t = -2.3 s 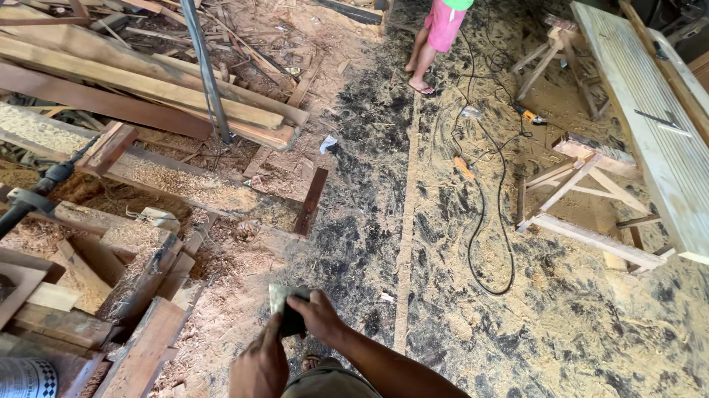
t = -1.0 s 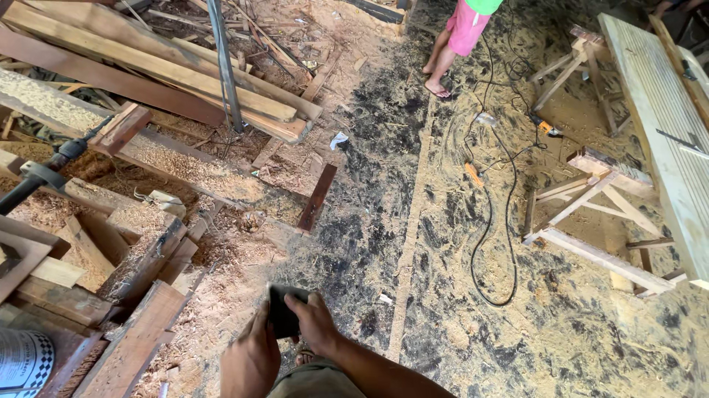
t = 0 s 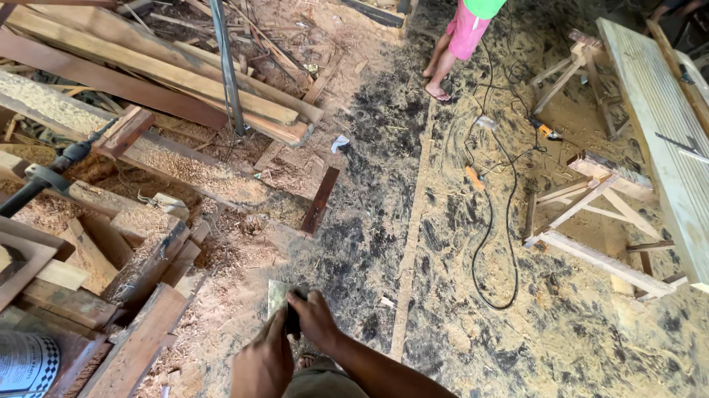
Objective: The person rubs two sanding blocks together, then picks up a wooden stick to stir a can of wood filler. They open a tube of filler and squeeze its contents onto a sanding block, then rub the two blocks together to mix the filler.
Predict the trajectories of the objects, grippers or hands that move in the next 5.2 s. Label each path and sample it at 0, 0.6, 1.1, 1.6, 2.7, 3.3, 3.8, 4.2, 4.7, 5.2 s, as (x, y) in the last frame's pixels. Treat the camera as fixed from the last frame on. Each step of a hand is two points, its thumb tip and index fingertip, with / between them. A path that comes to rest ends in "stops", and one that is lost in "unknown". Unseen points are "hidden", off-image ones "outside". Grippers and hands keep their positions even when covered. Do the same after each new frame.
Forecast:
dark square metal scraper: (277, 297) (221, 293) (226, 304) (185, 313) (186, 302) (206, 312) (202, 350) (200, 385) (201, 389) (188, 387)
dark square metal scraper: (294, 316) (296, 283) (196, 331) (187, 334) (178, 338) (229, 316) (219, 298) (221, 299) (229, 357) outside
left hand: (275, 326)/(276, 304) (205, 291)/(208, 274) (222, 297)/(238, 296) (162, 311)/(156, 311) (174, 322)/(174, 314) (191, 326)/(186, 317) (177, 351)/(185, 343) (188, 364)/(200, 362) (180, 374)/(193, 360) (156, 390)/(160, 383)
right hand: (290, 292)/(287, 309) (307, 288)/(301, 289) (237, 318)/(229, 303) (257, 325)/(241, 310) (239, 331)/(230, 316) (272, 309)/(270, 302) (246, 313)/(244, 306) (234, 312)/(236, 310) (229, 350)/(231, 342) (212, 348)/(213, 344)

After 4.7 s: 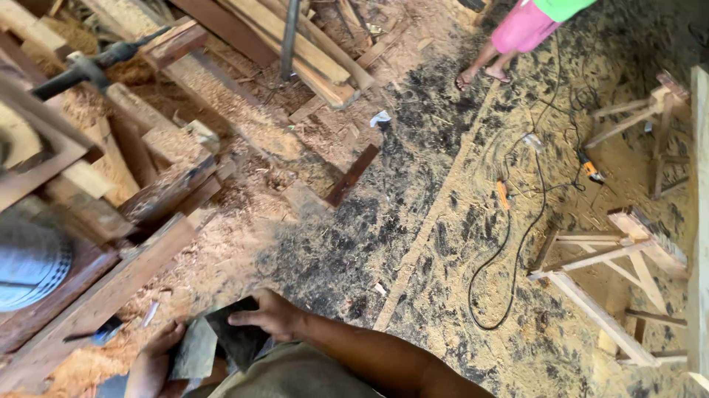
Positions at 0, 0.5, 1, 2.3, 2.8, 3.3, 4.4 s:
dark square metal scraper: (194, 348) (149, 371) outside outside outside outside outside
dark square metal scraper: (238, 331) (154, 373) outside hidden hidden hidden hidden
short orange-tan wooden stick: outside outside outside (110, 322) (59, 343) (64, 344) (238, 181)
left hand: (178, 328)/(193, 318) (155, 339)/(160, 333) outside outside outside outside outside/(100, 384)
right hand: (232, 320)/(232, 311) (216, 313)/(217, 309) (185, 335)/(180, 333) (65, 358)/(58, 352) outside (41, 381)/(10, 394) (228, 173)/(224, 194)

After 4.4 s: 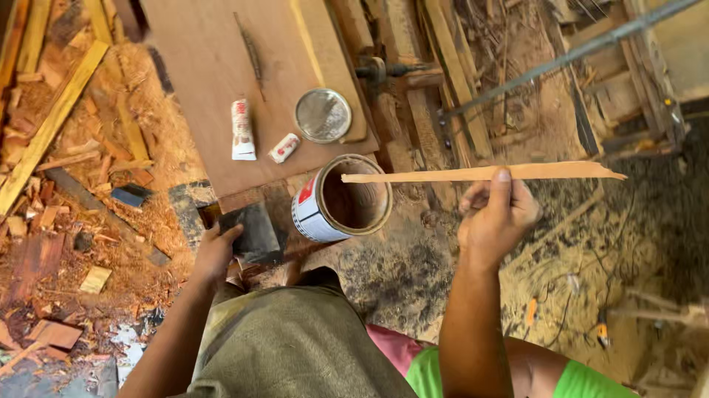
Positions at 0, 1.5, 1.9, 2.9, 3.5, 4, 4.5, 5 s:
dark square metal scraper: (250, 229) (237, 225) (232, 215) (137, 195) hidden hidden hidden hidden
left hand: (239, 220)/(245, 214) (239, 223)/(228, 209) (240, 224)/(224, 212) (290, 268)/(293, 262) (530, 365)/(528, 357) (537, 295)/(521, 291) (518, 215)/(510, 227) (479, 183)/(469, 188)
right hand: (509, 168)/(488, 178) (275, 212)/(265, 192) (257, 258)/(258, 235) (367, 320)/(369, 309) (535, 390)/(518, 365) (568, 307)/(543, 294) (567, 225)/(544, 221) (562, 179)/(552, 180)

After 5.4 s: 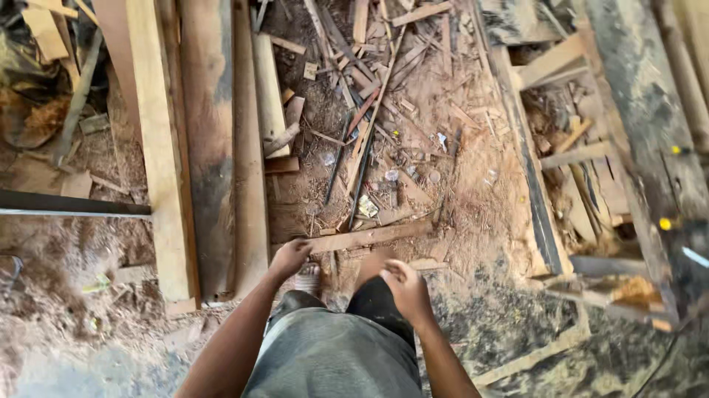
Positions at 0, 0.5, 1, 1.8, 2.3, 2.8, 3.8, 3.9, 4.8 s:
thin reddish wood strip: (363, 109) (363, 109) (363, 109) outside outside (296, 5) stops
left hand: (311, 244)/(306, 242) (326, 181)/(322, 185) (376, 111)/(373, 113) (321, 69)/(320, 72) outside outside outside outside outside
right hand: (383, 268)/(387, 258) (391, 110)/(390, 109) outside outside outside outside outside outside outside

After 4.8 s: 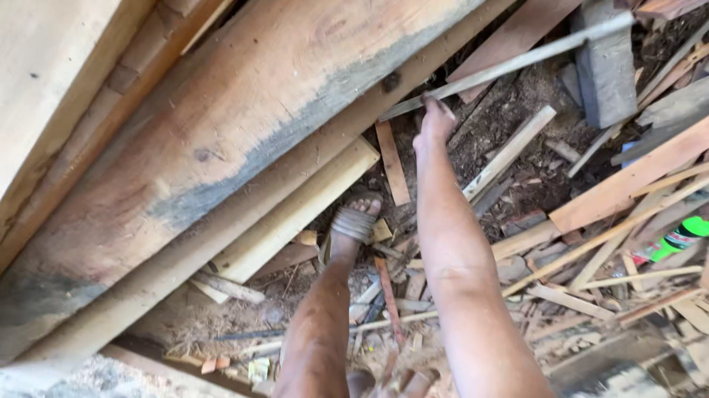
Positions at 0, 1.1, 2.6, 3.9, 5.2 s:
long pale wooden stick: (505, 66) outside outside outside outside
left hand: (406, 365)/(400, 340) outside outside outside unknown
right hand: (425, 97)/(428, 97) outside outside outside unknown

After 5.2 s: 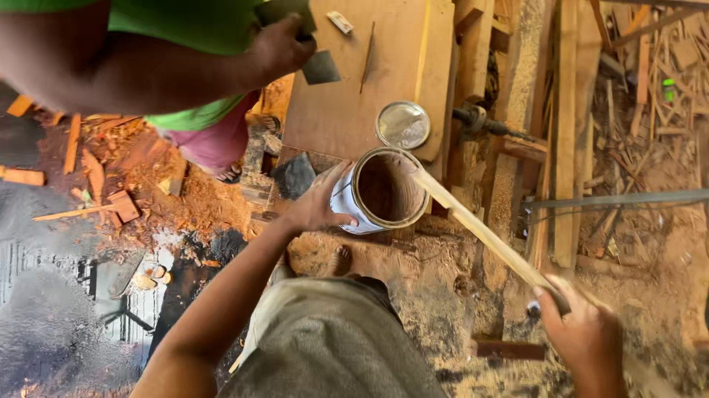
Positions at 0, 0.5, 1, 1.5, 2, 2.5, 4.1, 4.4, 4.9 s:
open can of wood filler: (380, 191) (379, 178) (380, 179) (388, 179) (371, 169) (373, 184) stops
long pale wooden stick: (498, 247) (532, 240) (498, 232) (532, 210) (534, 195) (500, 193) (509, 112) stops
small white and red tube: (339, 22) (339, 22) (339, 22) (339, 22) (339, 22) (339, 22) hidden (494, 77) (299, 114)
left hand: (356, 215)/(346, 152) (359, 218)/(367, 142) (363, 214)/(368, 141) (363, 209)/(365, 145) (339, 199)/(343, 139) (313, 123)/(308, 85) unknown
right hand: (543, 283)/(552, 273) (475, 212)/(478, 212) (434, 208)/(443, 204) (463, 199)/(467, 196) (471, 179)/(471, 173) (438, 179)/(438, 166) (399, 263)/(400, 268) (422, 286)/(424, 285) (350, 220)/(348, 217)

